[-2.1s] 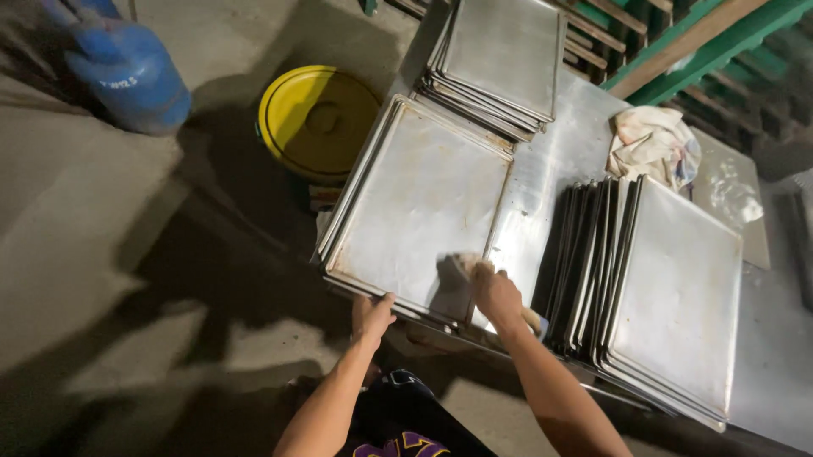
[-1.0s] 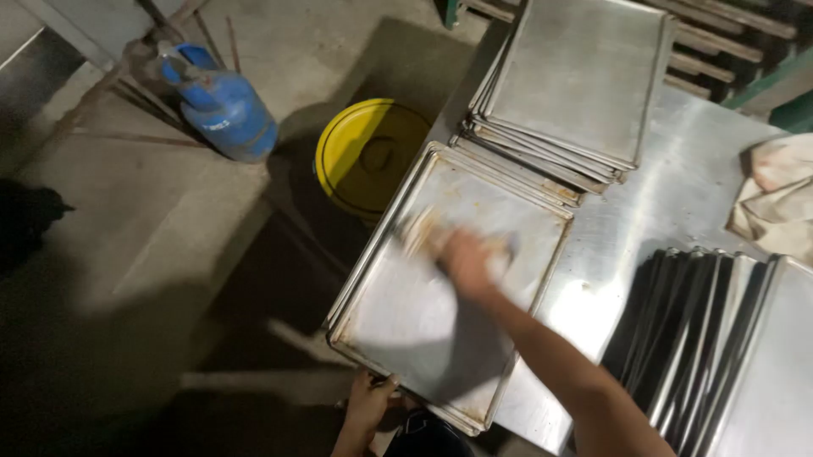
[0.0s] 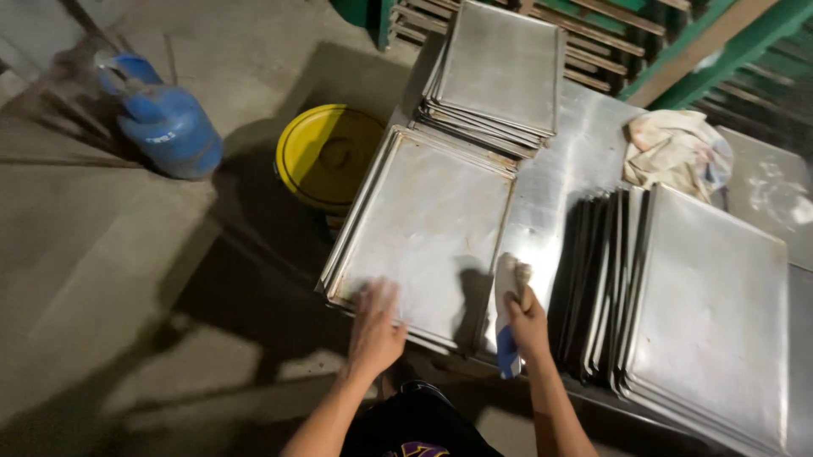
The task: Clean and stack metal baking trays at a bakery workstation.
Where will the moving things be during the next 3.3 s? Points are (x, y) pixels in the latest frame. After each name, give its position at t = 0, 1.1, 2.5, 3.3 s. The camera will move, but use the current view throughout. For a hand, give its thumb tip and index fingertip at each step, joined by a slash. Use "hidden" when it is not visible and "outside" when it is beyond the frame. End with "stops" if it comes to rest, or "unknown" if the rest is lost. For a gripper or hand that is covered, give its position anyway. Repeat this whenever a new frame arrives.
folded cream cloth with blue end: (513, 311) (355, 315) (276, 324) (322, 293)
metal baking tray: (426, 235) (371, 241) (380, 273) (356, 298)
left hand: (405, 322)/(393, 286) (318, 308)/(349, 289) (354, 365)/(352, 336) (300, 349)/(309, 340)
right hand: (504, 302)/(503, 290) (357, 351)/(341, 309) (300, 336)/(260, 323) (328, 314)/(321, 272)

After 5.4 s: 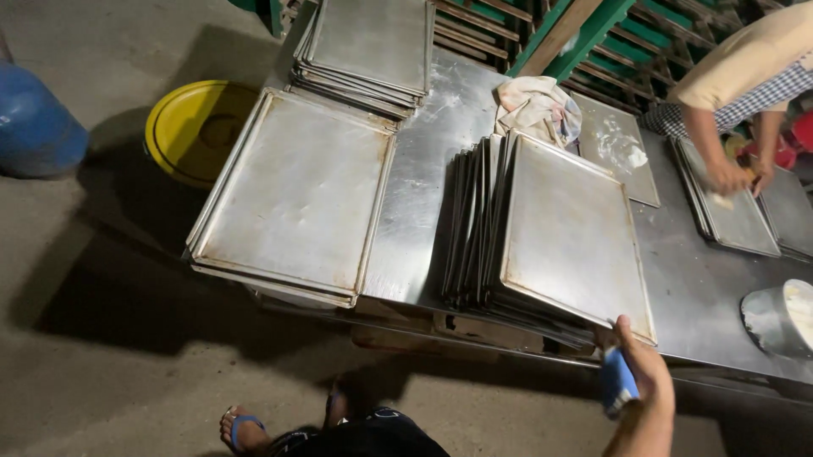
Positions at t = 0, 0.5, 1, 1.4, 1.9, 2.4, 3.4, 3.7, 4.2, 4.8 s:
folded cream cloth with blue end: (616, 374) (703, 391) (559, 229) (337, 234) (314, 242) (288, 267) (374, 137) (289, 221) (268, 163) (289, 136)
metal baking tray: (302, 193) (302, 193) (302, 193) (302, 193) (302, 193) (266, 179) (263, 166) (260, 179) (260, 170) (258, 167)
right hand: (625, 319)/(612, 333) (653, 364)/(665, 364) (554, 236)/(566, 216) (341, 252)/(341, 222) (315, 259)/(323, 221) (286, 283)/(289, 249) (364, 147)/(368, 125) (290, 236)/(286, 211) (278, 176)/(263, 155) (279, 148)/(281, 125)

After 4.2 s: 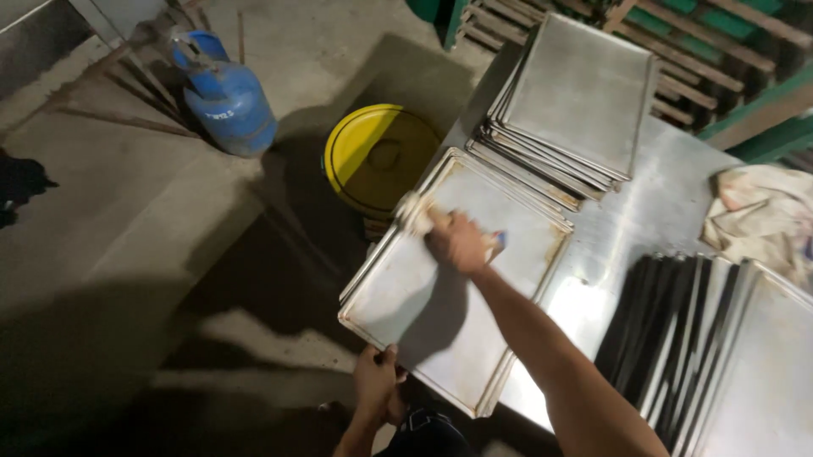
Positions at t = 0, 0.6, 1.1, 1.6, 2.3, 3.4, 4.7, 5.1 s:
folded cream cloth with blue end: (432, 221) (456, 192) (419, 350) outside outside (527, 255) (352, 354) (489, 420)
metal baking tray: (455, 279) (452, 276) (456, 273) (451, 277) (446, 334) (421, 363) (383, 365) (399, 408)
left hand: (393, 345)/(387, 356) (393, 340)/(390, 347) (394, 346)/(397, 343) (402, 331)/(388, 328) (416, 405)/(454, 381) (373, 420)/(373, 391) (285, 394)/(320, 366) outside/(423, 426)
right hand: (438, 235)/(429, 213) (443, 203)/(451, 180) (420, 375)/(421, 342) outside outside/(663, 449) (518, 267)/(523, 252) (351, 386)/(356, 339) (515, 437)/(495, 408)

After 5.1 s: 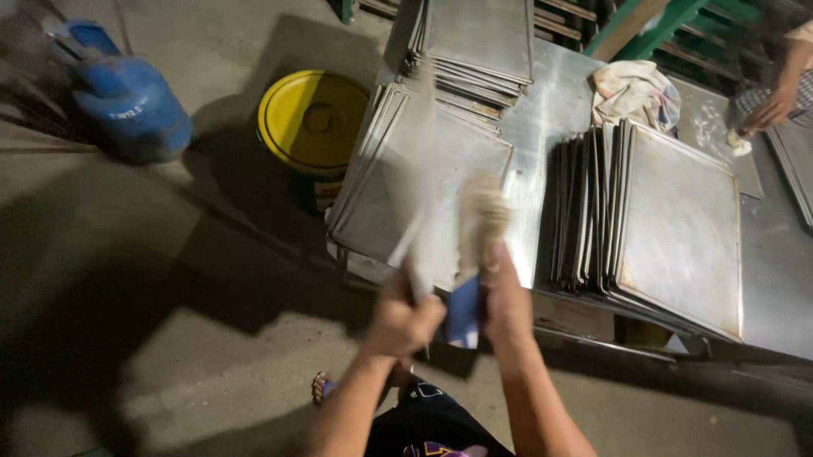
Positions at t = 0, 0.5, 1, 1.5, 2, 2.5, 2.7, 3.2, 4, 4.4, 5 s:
folded cream cloth with blue end: (475, 254) (534, 367) (612, 375) (686, 384) (714, 386) outside (650, 232) (425, 211) (400, 230) (431, 165) (470, 121)
metal baking tray: (417, 203) (512, 261) (606, 250) (684, 241) (664, 230) (689, 233) stops
metal baking tray: (426, 190) (426, 190) (426, 190) (426, 190) (426, 190) (426, 190) (426, 190) (426, 190) (415, 169) stops
left hand: (431, 296)/(432, 246) (477, 330)/(494, 298) (450, 296)/(447, 276) (468, 281)/(460, 259) (355, 379)/(337, 372) (332, 418)/(315, 411) (329, 378)/(313, 374) (320, 344)/(320, 343) (377, 269)/(371, 273) (377, 265)/(367, 268) (377, 256)/(365, 258)
right hand: (497, 252)/(476, 250) (576, 325)/(568, 320) unknown

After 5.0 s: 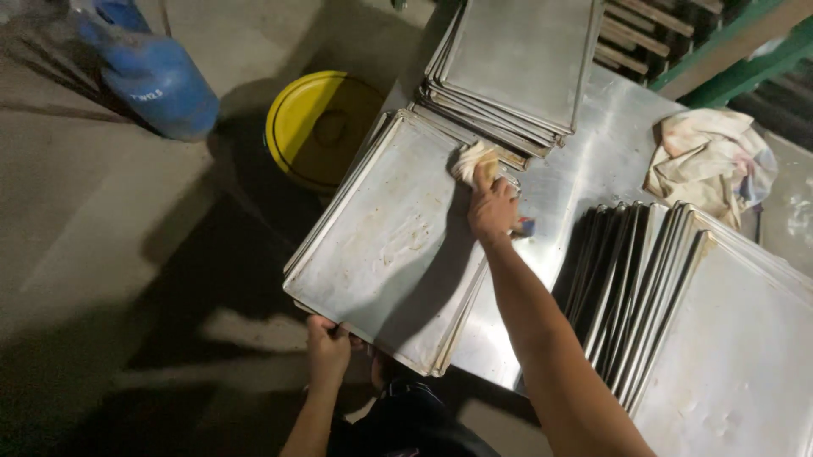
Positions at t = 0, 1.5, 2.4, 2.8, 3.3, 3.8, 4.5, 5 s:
folded cream cloth with blue end: (484, 175) (416, 137) (329, 315) (435, 383) (497, 240) (407, 229) (439, 158) (391, 335)
metal baking tray: (400, 241) (400, 256) (407, 251) (395, 254) (400, 254) (409, 246) (412, 256) (408, 270)
left hand: (348, 323)/(333, 324) (350, 330)/(340, 325) (352, 333)/(347, 310) (357, 336)/(346, 328) (352, 342)/(339, 331) (348, 340)/(335, 332) (351, 335)/(339, 321) (334, 363)/(326, 347)
right hand: (475, 193)/(476, 167) (408, 150)/(413, 126) (333, 335)/(323, 309) (433, 401)/(433, 370) (485, 250)/(495, 233) (414, 254)/(416, 225) (429, 175)/(433, 148) (407, 359)/(398, 324)

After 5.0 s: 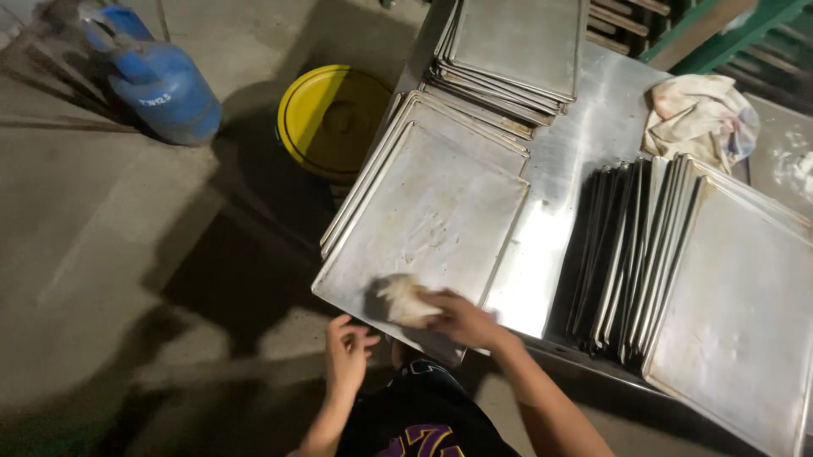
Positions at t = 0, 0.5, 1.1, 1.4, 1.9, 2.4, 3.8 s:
folded cream cloth with blue end: (414, 302) (663, 333) (363, 303) (428, 241) (401, 218) (454, 135) (485, 171)
metal baking tray: (426, 239) (439, 240) (419, 267) (417, 273) (423, 265) (421, 258) (368, 248)
left hand: (359, 335)/(350, 320) (416, 324)/(446, 297) (338, 309)/(371, 295) (342, 310)/(367, 295) (383, 314)/(383, 294) (373, 316)/(374, 310) (330, 311)/(328, 289)
right hand: (432, 323)/(419, 292) (656, 342)/(670, 326) (365, 331)/(362, 296) (426, 265)/(432, 237) (407, 242)/(405, 219) (447, 154)/(451, 144) (475, 186)/(479, 166)

